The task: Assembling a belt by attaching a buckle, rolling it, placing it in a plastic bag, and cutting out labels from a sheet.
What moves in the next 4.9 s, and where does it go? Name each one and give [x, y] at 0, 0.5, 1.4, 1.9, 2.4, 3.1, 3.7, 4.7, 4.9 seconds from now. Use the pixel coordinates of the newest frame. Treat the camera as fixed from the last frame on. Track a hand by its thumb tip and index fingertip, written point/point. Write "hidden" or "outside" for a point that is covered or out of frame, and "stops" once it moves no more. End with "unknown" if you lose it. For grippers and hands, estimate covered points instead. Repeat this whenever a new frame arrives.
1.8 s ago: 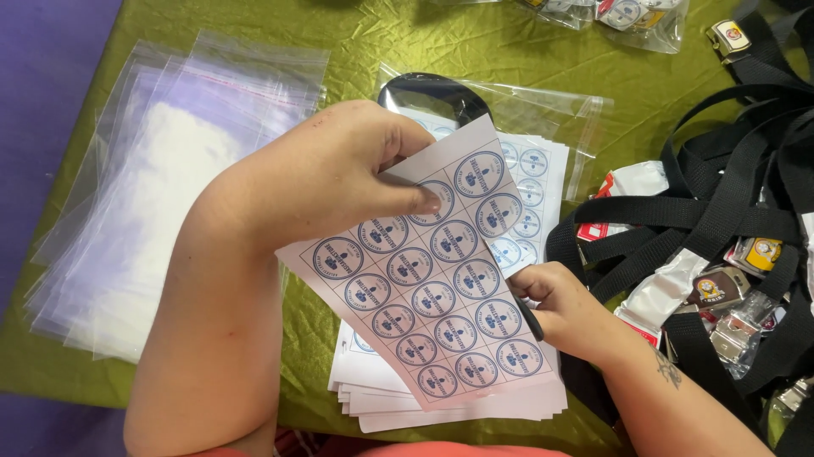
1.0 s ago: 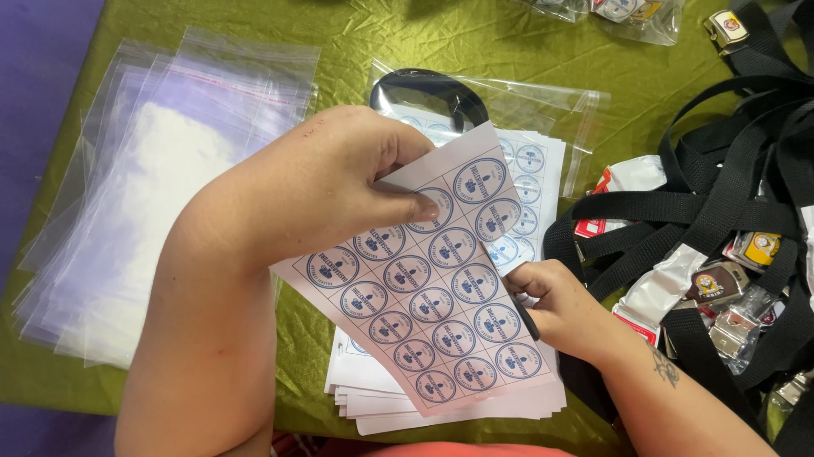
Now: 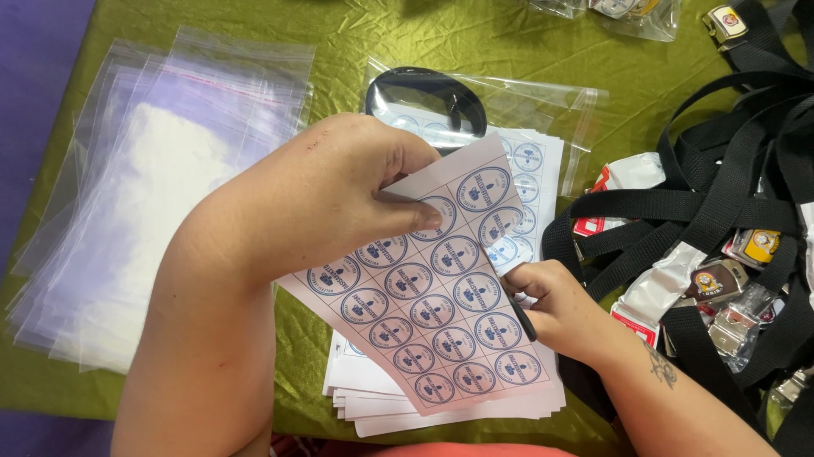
sheet of round blue labels: [429, 291] [434, 298] [438, 302] [438, 302] [441, 305] [446, 315] [443, 315] [446, 325] [447, 325]
left hand: [431, 219]/[395, 221] [441, 228]/[397, 228] [448, 231]/[418, 237] [448, 232]/[428, 237] [453, 237]/[426, 235] [459, 245]/[454, 240] [457, 230]/[394, 238] [464, 240]/[405, 247] [465, 240]/[406, 247]

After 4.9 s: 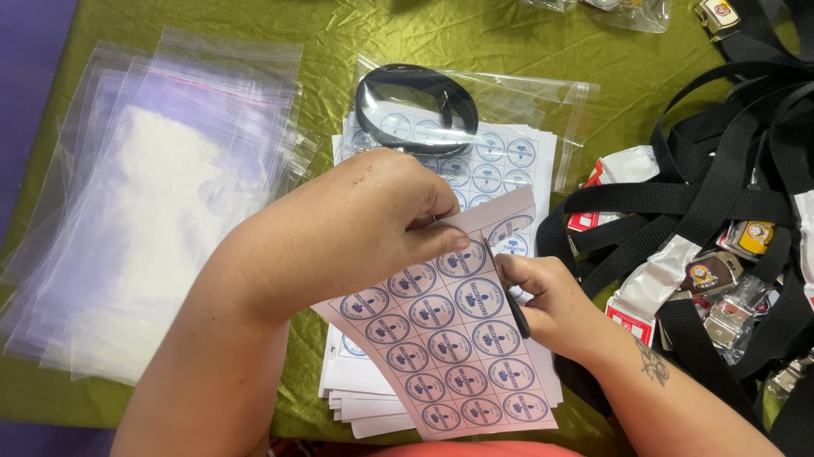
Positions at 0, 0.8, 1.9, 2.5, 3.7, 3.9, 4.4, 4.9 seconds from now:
sheet of round blue labels: [440, 325] [441, 329] [443, 327] [438, 330] [442, 291] [410, 254] [423, 332] [423, 332]
black-handled scissors: [506, 292] [506, 290] [506, 288] [503, 289] [565, 229] [551, 239] [594, 206] [581, 210]
strip of round blue labels: hidden hidden hidden [495, 218] hidden hidden [350, 209] [400, 214]
left hand: [457, 239]/[398, 247] [466, 241]/[404, 252] [472, 238]/[433, 255] [478, 247]/[422, 261] [415, 232]/[447, 181] [450, 172]/[466, 133] [478, 224]/[509, 183] [434, 229]/[446, 199]
right hand: [485, 300]/[498, 300] [484, 303]/[500, 302] [482, 301]/[491, 298] [482, 300]/[494, 299] [508, 247]/[523, 250] [494, 262]/[514, 259] [534, 217]/[550, 216] [529, 221]/[543, 220]

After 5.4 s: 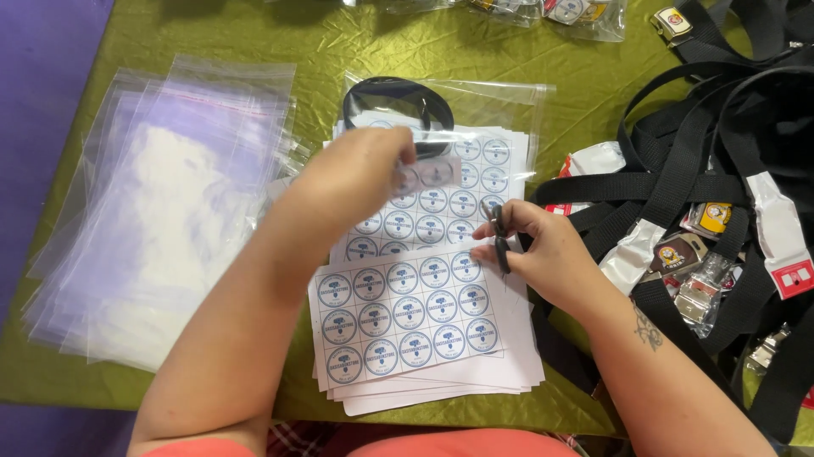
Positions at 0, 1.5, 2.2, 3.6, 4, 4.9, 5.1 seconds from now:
black-handled scissors: [500, 235] [610, 197] [635, 189] [463, 252] [459, 255] [471, 258] [472, 259]
strip of round blue labels: [382, 180] [477, 117] [464, 112] [347, 233] [339, 235] [355, 226] [356, 227]
left hand: [395, 191]/[402, 171] [431, 81]/[423, 77] [412, 89]/[396, 93] [417, 214]/[454, 251] [408, 209]/[442, 235] [419, 206]/[437, 233] [422, 206]/[441, 234]
right hand: [472, 255]/[487, 241] [560, 204]/[555, 199] [567, 195]/[580, 189] [460, 277]/[438, 286] [453, 279]/[437, 289] [466, 279]/[450, 287] [467, 279]/[451, 289]

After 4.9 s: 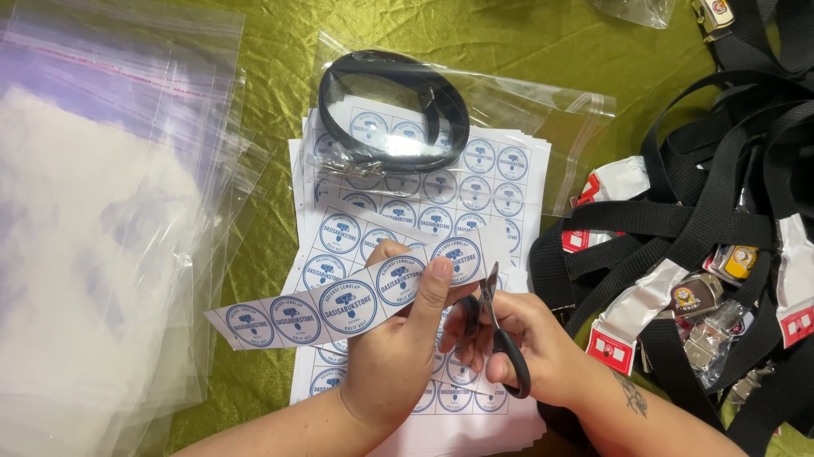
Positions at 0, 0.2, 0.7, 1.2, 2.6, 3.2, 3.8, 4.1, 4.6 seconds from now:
left hand: [438, 264]/[452, 288] [441, 264]/[458, 291] [446, 269]/[471, 278] [441, 265]/[442, 288] [436, 259]/[429, 288] [437, 260]/[431, 285] [437, 258]/[431, 286] [446, 268]/[425, 299] [447, 265]/[427, 295]
right hand: [498, 370]/[454, 337] [500, 370]/[455, 339] [502, 370]/[449, 328] [500, 369]/[452, 329] [472, 345]/[469, 346] [467, 341]/[469, 348] [464, 341]/[471, 346] [475, 343]/[470, 341] [465, 334]/[471, 341]

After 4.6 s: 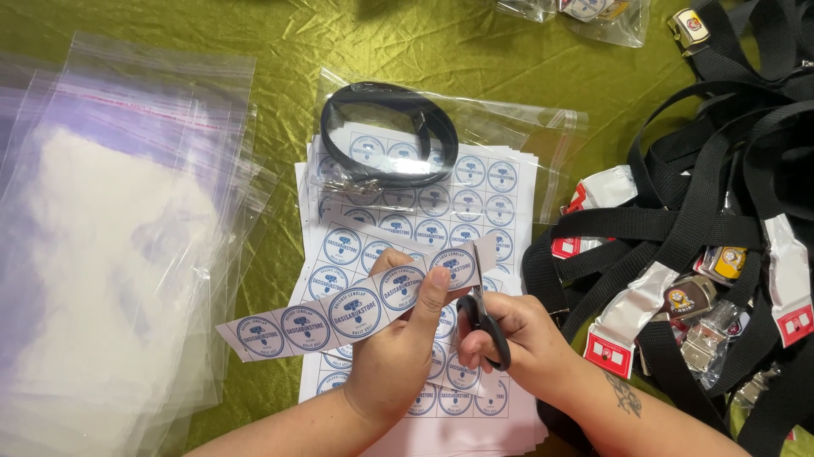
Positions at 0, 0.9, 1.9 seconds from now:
black-handled scissors: [481, 307] [495, 295] [477, 341]
strip of round blue labels: [355, 312] [360, 307] [370, 280]
left hand: [438, 270]/[421, 300] [441, 269]/[441, 285] [425, 259]/[431, 256]
right hand: [460, 337]/[468, 345] [475, 317]/[473, 326] [483, 396]/[457, 360]

